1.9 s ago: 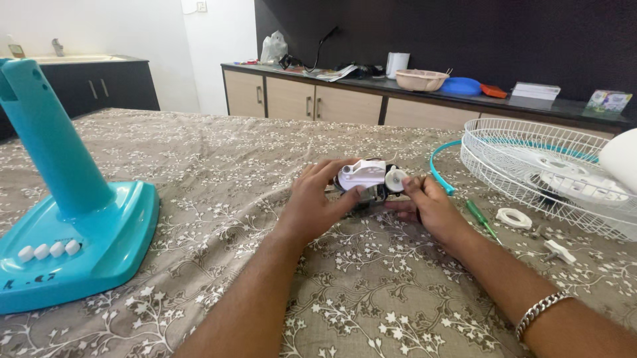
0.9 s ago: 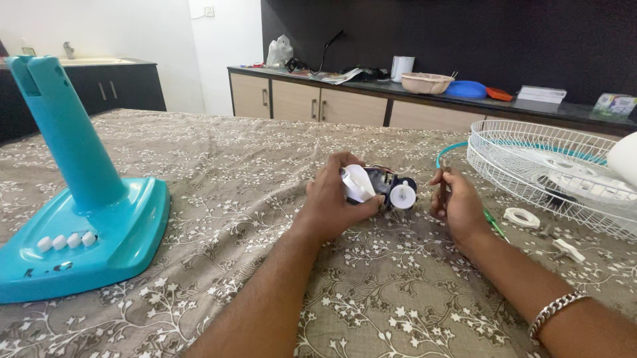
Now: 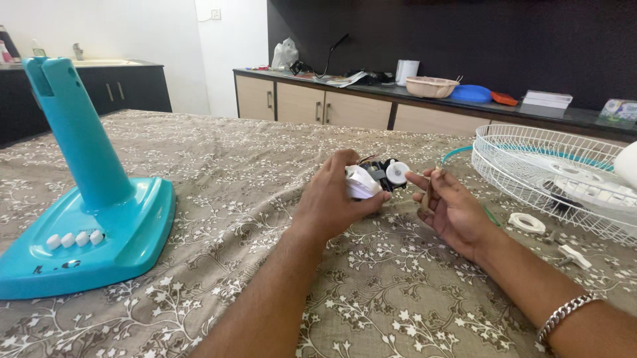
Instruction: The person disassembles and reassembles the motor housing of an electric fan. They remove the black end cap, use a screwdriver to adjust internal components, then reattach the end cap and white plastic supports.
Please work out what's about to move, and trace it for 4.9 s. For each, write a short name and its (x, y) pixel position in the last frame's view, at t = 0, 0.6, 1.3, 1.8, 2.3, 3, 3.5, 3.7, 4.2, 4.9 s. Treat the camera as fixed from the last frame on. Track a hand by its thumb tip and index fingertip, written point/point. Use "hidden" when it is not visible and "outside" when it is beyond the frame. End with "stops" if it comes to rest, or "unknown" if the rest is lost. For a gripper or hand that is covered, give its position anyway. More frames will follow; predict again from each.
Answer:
fan motor with white bracket and gear wheel: (375, 177) (374, 176) (375, 175) (379, 180) (383, 185) (388, 187) (385, 189) (386, 193) (376, 189) (377, 184)
flat metal link strip: (427, 197) (436, 183) (418, 178) (405, 175) (407, 188) (407, 213) (398, 226) stops
left hand: (389, 199)/(352, 155) (392, 193)/(355, 160) (392, 195)/(355, 161) (393, 204)/(369, 167) (398, 211)/(374, 175) (406, 216)/(384, 175) (397, 191)/(373, 169) (380, 168)/(363, 158) (367, 178)/(333, 142) (371, 204)/(352, 177)
right hand: (438, 172)/(426, 174) (443, 174)/(432, 164) (440, 173)/(426, 159) (421, 186)/(413, 181) (419, 183)/(420, 170) (409, 189)/(414, 185) (395, 211)/(416, 188) (393, 214)/(415, 192) (394, 204)/(408, 192) (398, 201)/(404, 191)

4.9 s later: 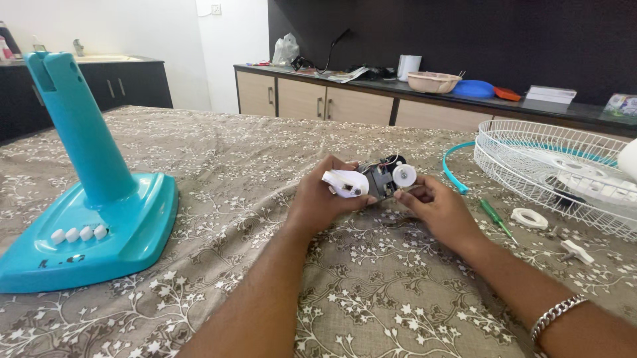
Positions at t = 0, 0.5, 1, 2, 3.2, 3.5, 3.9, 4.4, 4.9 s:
flat metal link strip: (401, 221) (396, 222) (387, 186) (386, 193) (410, 181) (385, 182) (384, 186) (379, 192) (383, 184)
left hand: (370, 200)/(352, 173) (374, 187)/(347, 166) (371, 191)/(343, 167) (375, 189)/(347, 165) (371, 186)/(343, 165) (370, 187)/(342, 165) (374, 187)/(346, 164) (373, 183)/(334, 144) (369, 185)/(334, 150)
right hand: (398, 197)/(403, 187) (395, 230)/(385, 216) (409, 180)/(404, 173) (408, 177)/(407, 174) (418, 161)/(414, 162) (403, 174)/(399, 176) (399, 180)/(398, 180) (399, 181)/(415, 169) (397, 182)/(401, 178)

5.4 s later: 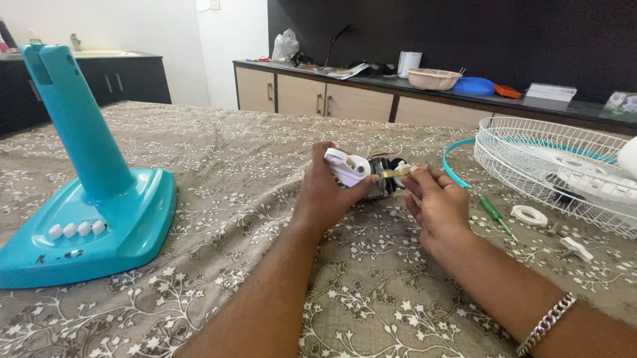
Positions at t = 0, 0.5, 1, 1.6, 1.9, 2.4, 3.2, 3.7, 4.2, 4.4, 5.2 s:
fan motor with white bracket and gear wheel: (375, 175) (377, 174) (376, 173) (376, 173) (375, 175) (373, 177) (367, 185) (369, 186) stops
flat metal link strip: (396, 173) (430, 185) (393, 177) (383, 185) (380, 187) (379, 188) (373, 196) (377, 199) (382, 191) (380, 192) (417, 203)
left hand: (375, 181)/(335, 145) (378, 181)/(337, 145) (377, 182)/(335, 144) (374, 173)/(334, 138) (365, 164)/(342, 131) (361, 163)/(349, 155) (386, 178)/(379, 158) (392, 184)/(388, 151) (394, 184)/(406, 158) (390, 184)/(404, 156) (398, 175)/(403, 154)
right hand: (416, 170)/(416, 169) (436, 164)/(417, 165) (404, 174)/(406, 174) (395, 177)/(407, 167) (394, 178)/(404, 175) (391, 178)/(403, 175) (388, 186)/(395, 172) (390, 190)/(394, 174) (391, 191)/(402, 174) (387, 190)/(401, 175) (433, 179)/(419, 182)

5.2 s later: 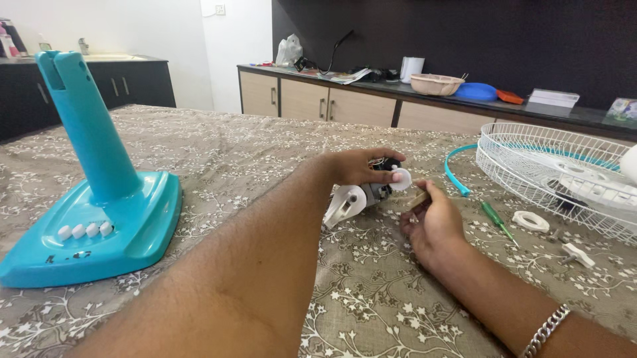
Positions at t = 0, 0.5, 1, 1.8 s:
flat metal link strip: (418, 207) (417, 179) (391, 189) (392, 193)
right hand: (434, 184)/(420, 187) (418, 182)/(407, 187) (402, 187)/(402, 183) (402, 186)/(398, 182)

